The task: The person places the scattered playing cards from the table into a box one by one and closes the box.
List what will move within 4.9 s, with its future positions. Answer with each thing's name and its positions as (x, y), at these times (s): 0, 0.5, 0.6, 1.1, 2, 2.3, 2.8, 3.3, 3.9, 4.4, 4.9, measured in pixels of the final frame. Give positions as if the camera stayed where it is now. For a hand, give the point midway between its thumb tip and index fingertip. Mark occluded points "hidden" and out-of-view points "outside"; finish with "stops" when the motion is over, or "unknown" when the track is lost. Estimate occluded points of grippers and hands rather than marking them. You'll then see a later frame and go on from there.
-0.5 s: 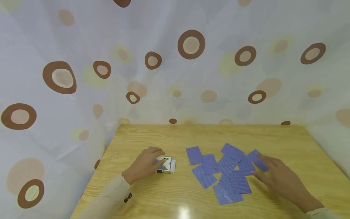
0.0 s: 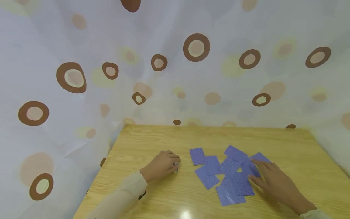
left hand: (183, 161) (184, 162) (183, 163) (179, 165) (178, 166) (177, 166) (178, 166) (177, 165) (181, 161) stops
right hand: (250, 166) (250, 167) (250, 168) (250, 168) (254, 161) (258, 159) (263, 161) (266, 164) (265, 163) (266, 158) (268, 160)

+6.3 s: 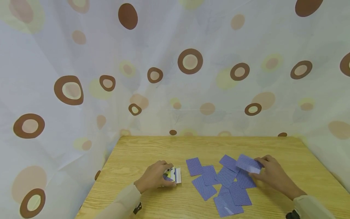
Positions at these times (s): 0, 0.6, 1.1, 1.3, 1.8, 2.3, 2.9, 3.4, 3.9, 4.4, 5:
blue-backed playing card: (249, 165) (242, 166) (237, 167) (235, 168) (231, 168) (225, 169) (217, 169) (210, 170) (205, 171) (200, 172) (192, 174)
right hand: (253, 166) (246, 167) (241, 168) (239, 169) (235, 168) (229, 168) (221, 169) (215, 170) (210, 171) (204, 171) (198, 173)

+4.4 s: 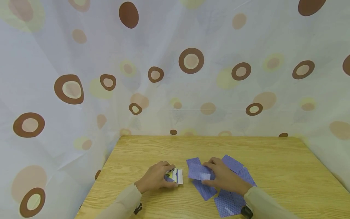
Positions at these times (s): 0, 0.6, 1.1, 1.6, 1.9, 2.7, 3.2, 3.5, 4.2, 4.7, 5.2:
blue-backed playing card: (200, 172) (193, 174) (189, 175) (188, 176) (187, 177) (184, 177) (182, 177) hidden hidden hidden hidden
right hand: (205, 171) (198, 173) (195, 173) (193, 173) (192, 174) (186, 175) (186, 174) (187, 174) (205, 167) (220, 163) (227, 161)

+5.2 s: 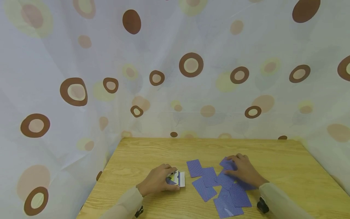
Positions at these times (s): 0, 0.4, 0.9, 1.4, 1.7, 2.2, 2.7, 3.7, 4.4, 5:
blue-backed playing card: (229, 165) (230, 166) (230, 166) (230, 166) (231, 166) (229, 165) (228, 168) (223, 168) (219, 170) (215, 169)
right hand: (226, 163) (231, 165) (232, 165) (232, 165) (234, 165) (231, 165) (230, 166) (225, 167) (221, 168) (218, 167)

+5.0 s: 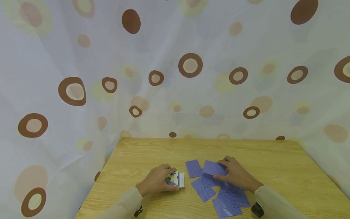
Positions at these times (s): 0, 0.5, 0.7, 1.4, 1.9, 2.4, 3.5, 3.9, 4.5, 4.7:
blue-backed playing card: (214, 169) (211, 170) (210, 170) (206, 170) (201, 171) (198, 171) (191, 176) (189, 177) stops
right hand: (217, 167) (214, 168) (213, 168) (209, 168) (205, 169) (202, 170) (195, 173) (193, 174) (191, 175) (189, 176)

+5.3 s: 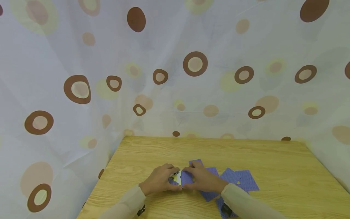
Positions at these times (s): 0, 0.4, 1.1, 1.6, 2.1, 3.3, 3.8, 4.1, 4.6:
right hand: (187, 175) (192, 174) (187, 175) (189, 175) (207, 173) (246, 176) (252, 177) stops

